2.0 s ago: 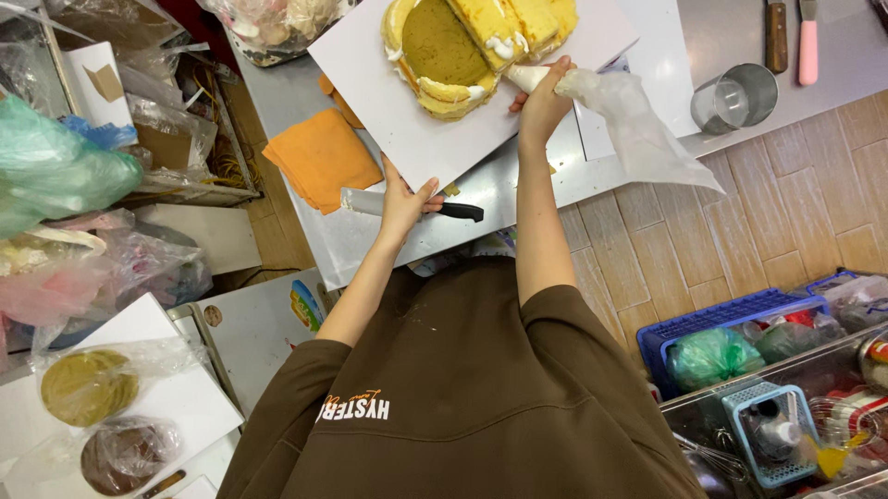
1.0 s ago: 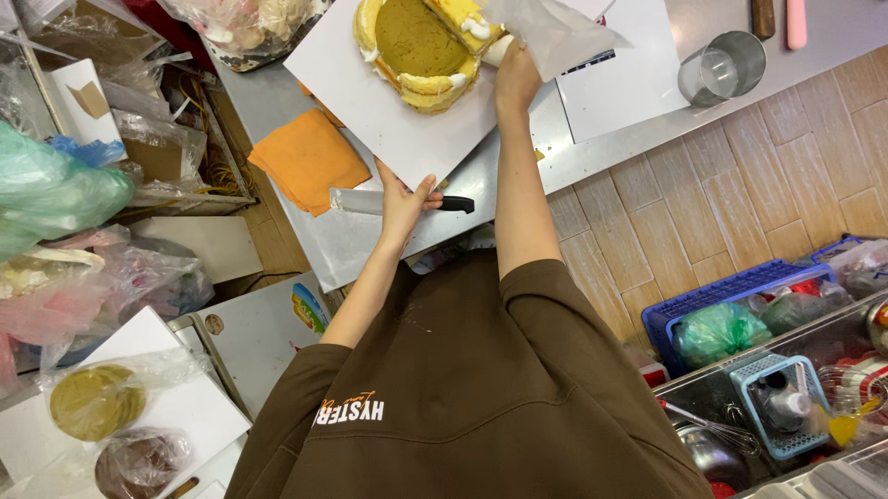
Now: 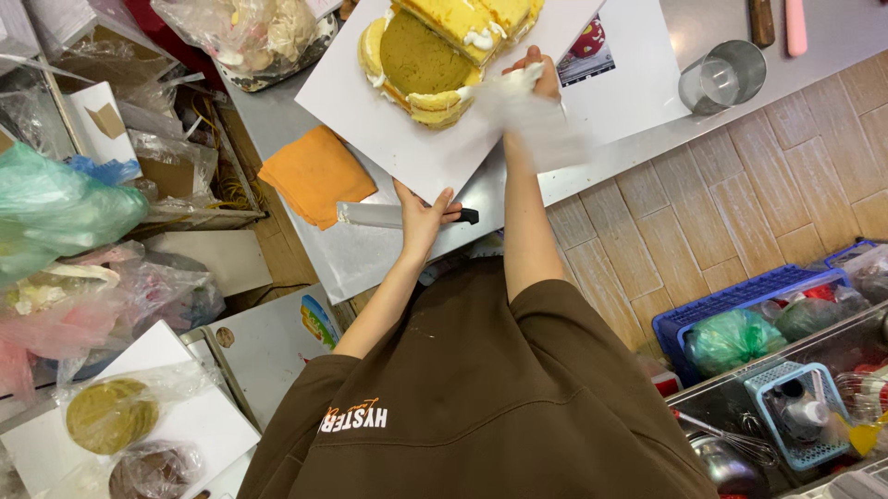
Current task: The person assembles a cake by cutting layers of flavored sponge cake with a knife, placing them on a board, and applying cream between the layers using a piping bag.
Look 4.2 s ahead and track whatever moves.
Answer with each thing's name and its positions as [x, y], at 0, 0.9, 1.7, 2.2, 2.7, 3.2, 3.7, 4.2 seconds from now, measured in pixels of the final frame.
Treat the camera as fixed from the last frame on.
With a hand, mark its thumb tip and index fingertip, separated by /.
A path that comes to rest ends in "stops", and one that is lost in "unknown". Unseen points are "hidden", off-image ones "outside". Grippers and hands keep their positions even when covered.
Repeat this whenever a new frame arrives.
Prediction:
sponge cake on white board: [451, 49] [447, 50] [444, 44] [429, 51] [428, 51] stops
piping bag of white cream: [516, 105] [498, 88] [568, 142] [612, 128] [568, 107] [565, 86] [587, 132] [590, 116]
left hand: [448, 189]/[400, 166] [453, 190]/[406, 168] [467, 195]/[421, 175] [371, 192]/[413, 178] [459, 188]/[455, 181] [471, 185]/[463, 183] [472, 187]/[466, 183] [461, 178]/[451, 168]
right hand: [531, 46]/[521, 61] [502, 34]/[503, 53] [555, 59]/[541, 80] [581, 67]/[550, 90] [545, 32]/[521, 64] [528, 20]/[513, 52] [548, 48]/[526, 76] [538, 36]/[522, 68]

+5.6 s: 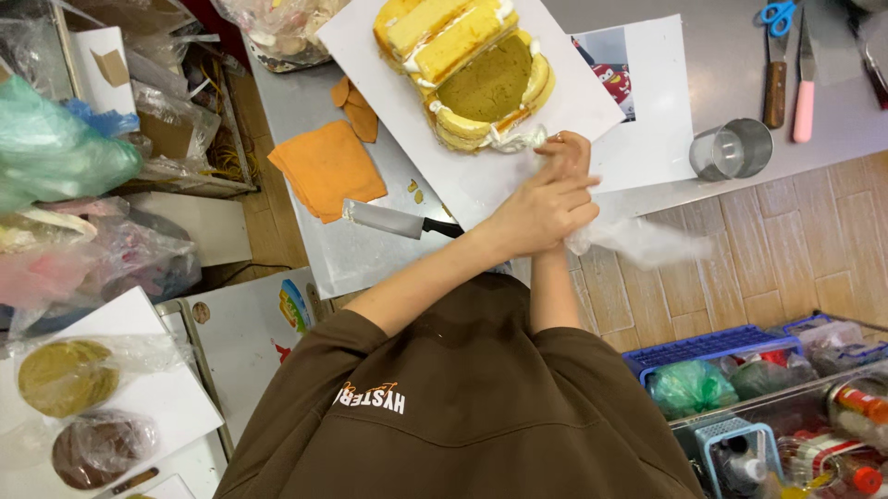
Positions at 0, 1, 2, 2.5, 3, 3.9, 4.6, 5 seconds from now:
sponge cake on white board: [469, 69] [469, 69] [469, 69] [459, 68] [471, 62] [509, 89] [508, 107] [521, 111]
piping bag of white cream: [590, 222] [534, 199] [532, 203] [668, 254] [793, 97] outside stops
left hand: [588, 215]/[580, 211] [561, 273]/[554, 269] [559, 276]/[549, 272] [486, 274]/[477, 221] [432, 194]/[401, 167] [508, 208]/[468, 194] [446, 224]/[437, 211] [421, 221]/[414, 205]
right hand: [567, 147]/[539, 170] [555, 160]/[536, 183] [582, 133]/[572, 154] [603, 189]/[607, 206] [704, 134]/[704, 150] [673, 53]/[676, 39] [644, 150]/[658, 129] [605, 216]/[628, 188]

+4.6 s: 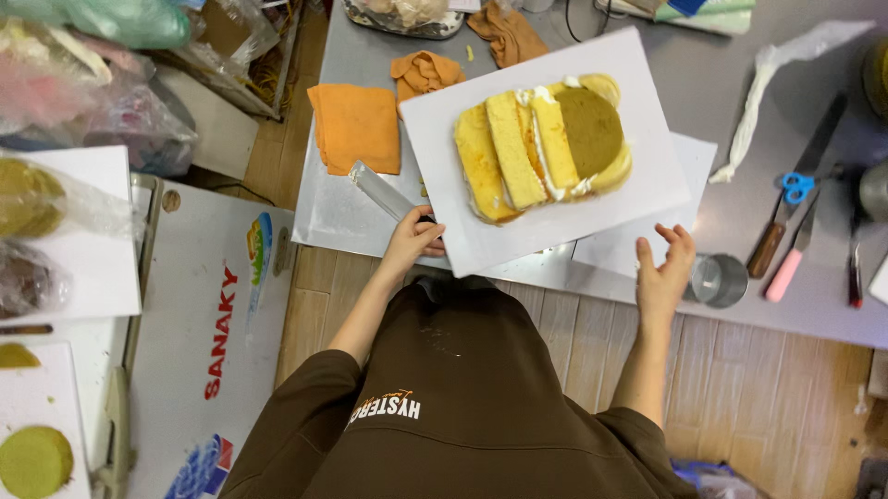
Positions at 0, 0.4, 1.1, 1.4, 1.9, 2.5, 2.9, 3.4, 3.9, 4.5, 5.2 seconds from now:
sponge cake on white board: [541, 150] [550, 159] [547, 143] [550, 142] [561, 140] [552, 126] [559, 105] [569, 105] [563, 101] stops
crumpled orange cloth: [423, 73] [423, 73] [423, 73] [423, 73] [423, 73] [423, 73] [423, 73] [423, 73] [423, 73] [403, 71] [326, 164]
left hand: [440, 225]/[437, 210] [418, 211]/[418, 195] [430, 209]/[433, 192] [450, 201]/[436, 168] [471, 212]/[448, 182] [504, 223]/[495, 215] [524, 207]/[518, 202] [509, 214]/[503, 208] [407, 123]/[400, 103] [410, 44]/[401, 44] [306, 124]/[334, 131]
right hand: [639, 242]/[658, 229] [581, 284]/[611, 269] [598, 263]/[613, 246] [605, 261]/[628, 241] [672, 249]/[678, 233] [639, 210]/[630, 190] [646, 178]/[647, 158] [679, 202]/[671, 187] [715, 199]/[723, 180] [481, 195]/[479, 180] [321, 149]/[318, 133]

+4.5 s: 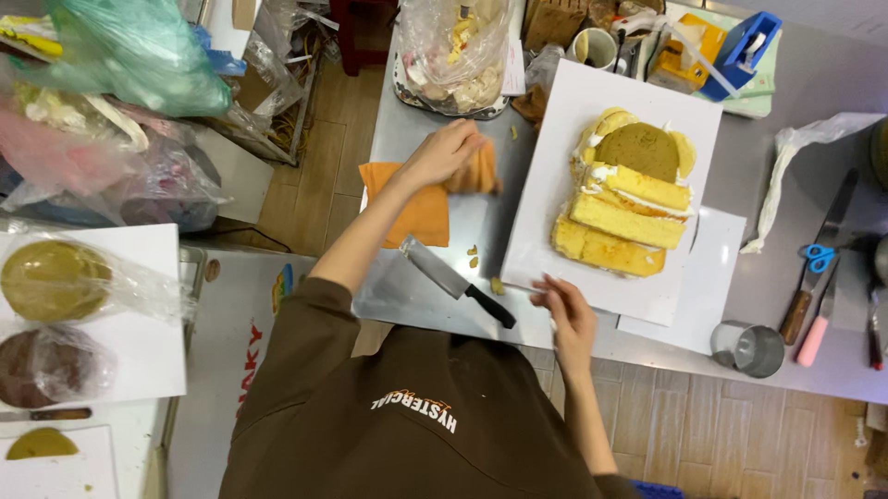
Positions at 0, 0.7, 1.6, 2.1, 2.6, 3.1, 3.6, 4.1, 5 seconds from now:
sponge cake on white board: [622, 191] [622, 191] [622, 191] [622, 191] [622, 191] [622, 191] [607, 198] [605, 216] [600, 214]
crumpled orange cloth: [472, 166] [416, 271] [462, 232] [421, 225] [424, 193] [478, 186] [495, 180] stops
left hand: [483, 146]/[473, 143] [414, 248]/[431, 245] [470, 265]/[458, 242] [398, 194]/[437, 170] [400, 173]/[422, 163] [450, 178]/[451, 157] [474, 184]/[459, 152] [491, 216]/[489, 209] [473, 250]/[497, 233]
right hand: [557, 292]/[553, 276] [400, 247]/[393, 228] [490, 213]/[472, 210] [435, 206]/[431, 197] [429, 246]/[431, 226] [452, 238]/[499, 197] [552, 321]/[550, 287] [612, 330]/[631, 320] [621, 314]/[637, 294]

